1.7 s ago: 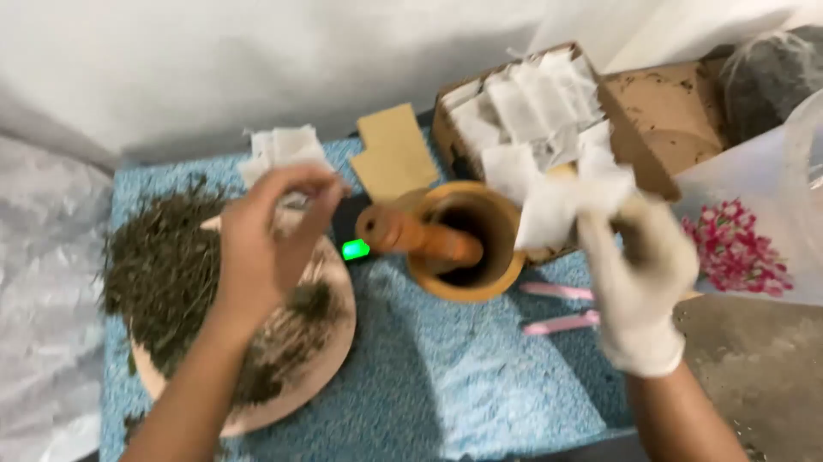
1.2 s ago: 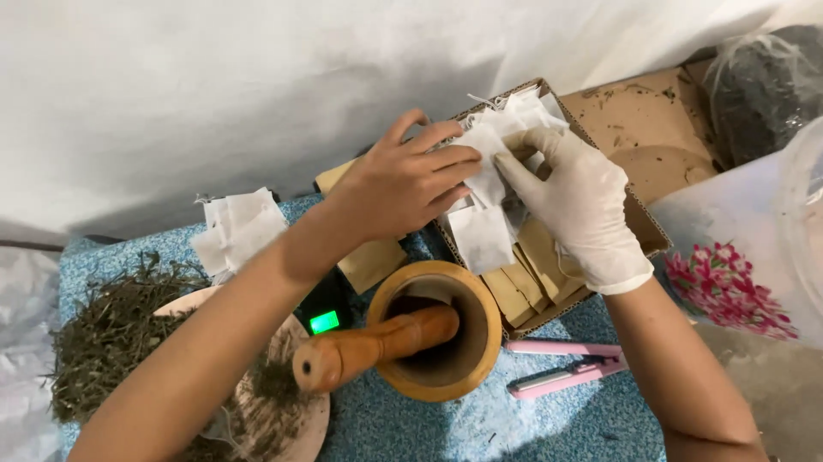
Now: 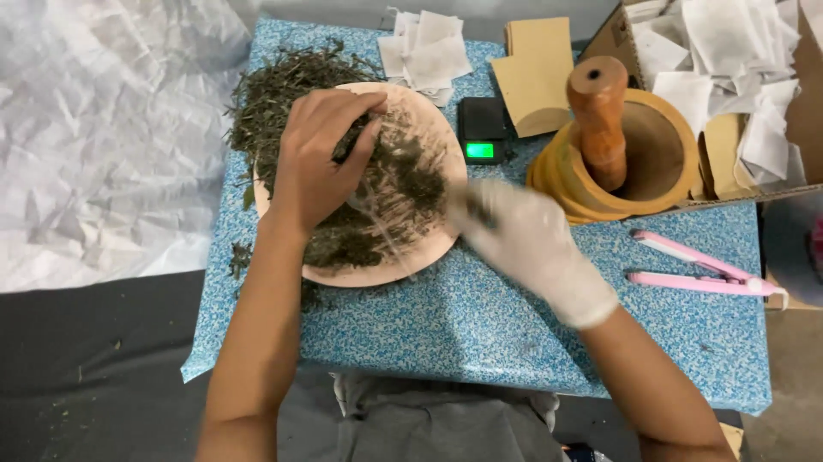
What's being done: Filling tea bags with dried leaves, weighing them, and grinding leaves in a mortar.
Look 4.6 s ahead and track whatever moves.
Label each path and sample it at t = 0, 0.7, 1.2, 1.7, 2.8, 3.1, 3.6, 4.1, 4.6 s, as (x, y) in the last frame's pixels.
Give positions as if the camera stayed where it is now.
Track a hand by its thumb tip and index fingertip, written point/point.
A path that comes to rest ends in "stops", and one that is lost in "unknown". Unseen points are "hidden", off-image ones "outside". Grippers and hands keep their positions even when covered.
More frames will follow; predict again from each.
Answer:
white tea bag: (440, 59) (432, 50) (399, 157) (414, 161) (404, 176) (399, 184) (348, 147) (332, 145) (335, 146)
clear plastic spoon: (370, 216) (370, 216) (370, 216) (370, 216) (370, 216) (370, 216) (371, 215) (409, 148) (418, 149)
left hand: (375, 121)/(382, 99) (322, 112)/(324, 90) (400, 161)/(416, 143) (407, 168)/(410, 166) (434, 201)/(436, 159) (428, 200)/(432, 172) (390, 144)/(372, 136) (378, 133)/(357, 133) (377, 134)/(359, 132)
right hand: (444, 216)/(459, 200) (462, 45)/(466, 44) (421, 151)/(423, 130) (432, 170)/(429, 152) (421, 192)/(424, 191) (408, 201)/(412, 191) (385, 215)/(400, 207) (430, 170)/(438, 175) (443, 161)/(443, 158)

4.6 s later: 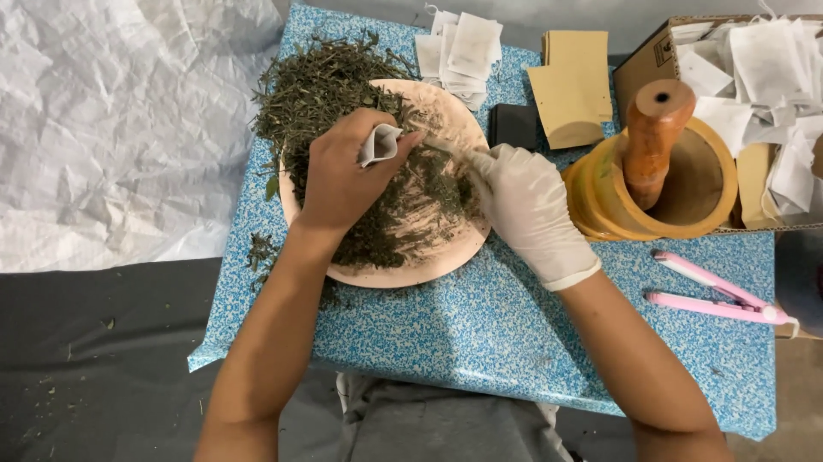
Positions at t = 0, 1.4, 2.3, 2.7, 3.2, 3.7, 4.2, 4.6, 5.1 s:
white tea bag: (379, 145) (388, 148) (407, 159) (417, 186) (430, 195) (428, 184) (420, 179) (426, 189) (432, 195)
clear plastic spoon: (450, 151) (460, 201) (478, 195) (488, 165) (477, 195) (466, 195) (480, 193) (464, 191) (455, 180)
left hand: (415, 134)/(395, 130) (418, 145)/(406, 135) (424, 156)/(425, 145) (431, 199)/(426, 179) (424, 202)/(436, 186) (430, 196)/(441, 170) (436, 184)/(439, 154) (428, 186)/(446, 165) (453, 213)/(456, 158)
right hand: (474, 166)/(474, 163) (490, 217)/(478, 208) (517, 204)/(501, 192) (524, 183)/(519, 186) (503, 211)/(498, 204) (488, 208)/(486, 194) (514, 204)/(507, 197) (491, 197)/(495, 197) (471, 159)/(484, 185)

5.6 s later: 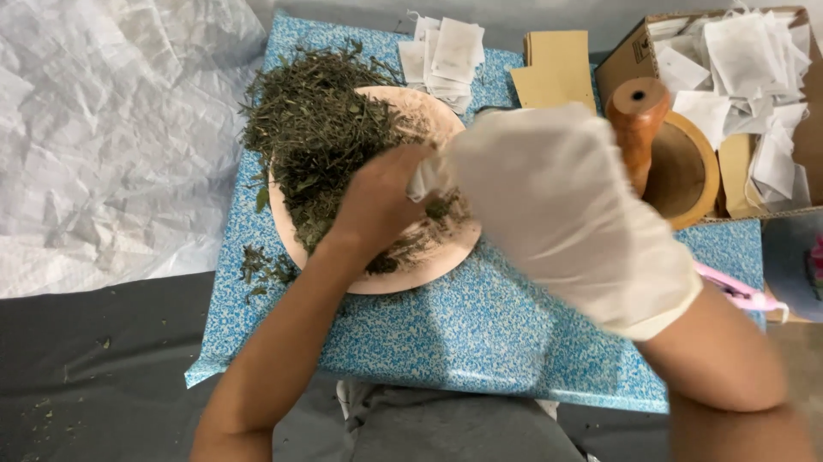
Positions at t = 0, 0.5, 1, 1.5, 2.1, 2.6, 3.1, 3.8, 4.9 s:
white tea bag: (422, 180) (400, 166) (395, 165) (395, 165) (396, 165) (396, 166) (412, 191) (425, 195) (423, 203)
clear plastic spoon: (440, 173) (458, 154) (441, 163) (458, 208) (444, 191) (455, 182) (467, 179) (459, 194) (458, 199)
left hand: (433, 194)/(435, 156) (406, 172)/(407, 152) (405, 163)/(405, 150) (406, 161)/(404, 149) (406, 160)/(404, 147) (408, 164)/(405, 150) (402, 204)/(412, 179) (409, 203)/(427, 183) (413, 208)/(428, 190)
right hand: (498, 178)/(502, 151) (490, 159)/(479, 155) (477, 174)/(460, 166) (498, 209)/(483, 204) (482, 197)/(465, 182) (504, 178)/(489, 175) (504, 175)/(500, 174) (477, 209)/(474, 200) (484, 215)/(480, 207)

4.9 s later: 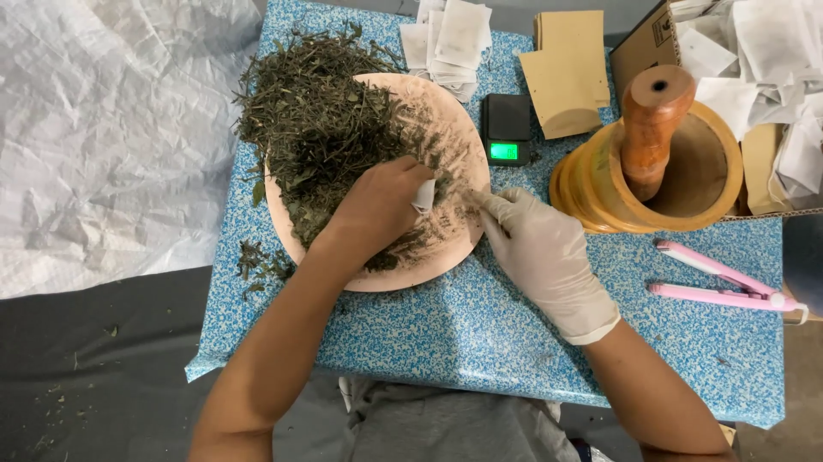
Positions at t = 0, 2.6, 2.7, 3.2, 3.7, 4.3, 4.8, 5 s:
white tea bag: (423, 195) (393, 148) (356, 133) (437, 206) (488, 196) (508, 111) (521, 105) (521, 105)
clear plastic spoon: (459, 193) (458, 140) (451, 160) (451, 194) (450, 228) stops
left hand: (413, 201)/(428, 182) (406, 141)/(412, 159) (392, 121)/(388, 130) (472, 200)/(490, 187) (472, 185)/(474, 182) (492, 105)/(477, 126) (488, 115)/(468, 86) (462, 139)/(458, 121)
right hand: (486, 209)/(481, 200) (557, 136)/(553, 169) (514, 160)/(511, 184) (444, 236)/(463, 205) (472, 203)/(471, 182) (519, 201)/(527, 169) (496, 219)/(493, 205) (486, 221)/(486, 207)

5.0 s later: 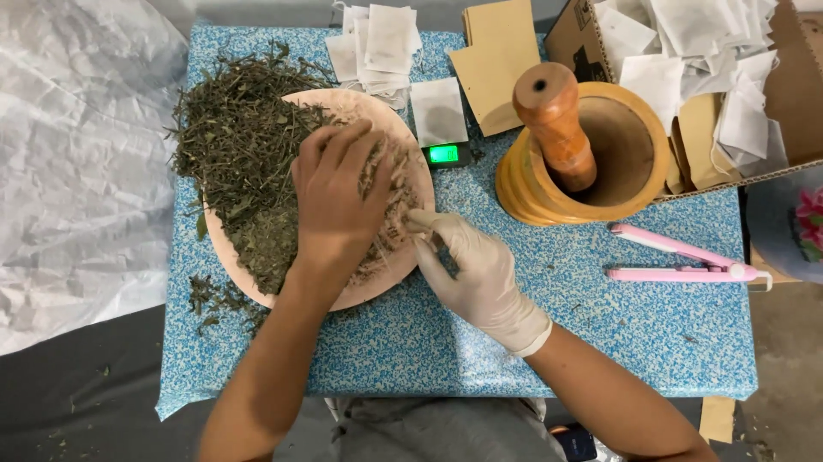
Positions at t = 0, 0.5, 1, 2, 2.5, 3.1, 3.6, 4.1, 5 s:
white tea bag: (438, 112) (438, 112) (438, 112) (400, 104) (383, 146) (385, 148) (388, 148) (385, 149) (376, 147)
left hand: (382, 154)/(380, 136) (384, 159)/(386, 144) (387, 158)/(387, 148) (394, 116)/(382, 122) (361, 143)/(358, 148) (366, 143)/(363, 147) (367, 144)/(362, 148) (366, 143)/(360, 148) (359, 141)/(353, 142)
right hand: (414, 235)/(408, 221) (414, 232)/(412, 229) (413, 229)/(412, 231) (423, 220)/(426, 221) (420, 223)/(421, 225) (418, 223)/(413, 218) (418, 225)/(411, 218) (440, 198)/(466, 160) (427, 210)/(439, 184)

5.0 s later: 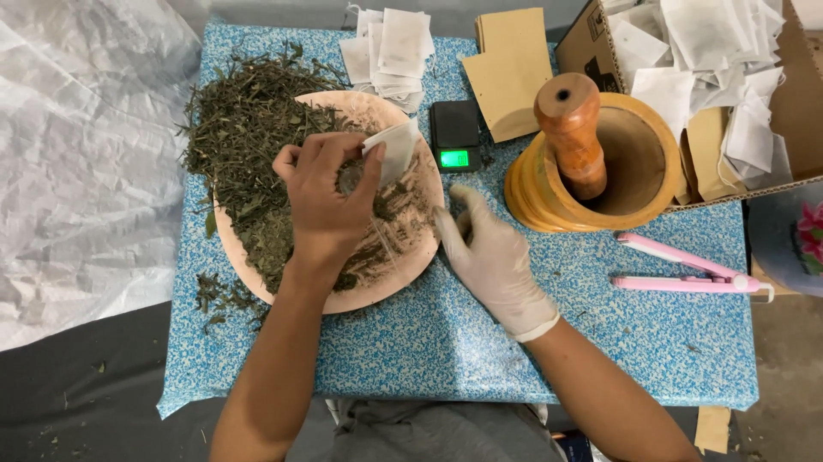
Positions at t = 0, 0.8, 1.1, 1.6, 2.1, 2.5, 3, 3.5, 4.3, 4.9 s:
white tea bag: (393, 150) (396, 148) (404, 148) (468, 113) (465, 116) (465, 116) (465, 116) (468, 115) (622, 253) (802, 62)
left hand: (375, 143)/(369, 145) (377, 144)/(372, 149) (387, 145)/(380, 147) (464, 92)/(453, 89) (417, 131)/(406, 110) (396, 162)/(398, 141) (405, 160)/(404, 143) (477, 106)/(435, 106) (588, 256)/(569, 253) (815, 123)/outside
right hand: (437, 214)/(449, 188) (438, 218)/(439, 208) (418, 229)/(423, 228) (421, 240)/(418, 228) (413, 238)/(416, 234) (418, 238)/(412, 231) (418, 237)/(413, 230) (426, 242)/(422, 230) (632, 286)/(642, 242) (817, 71)/(804, 86)

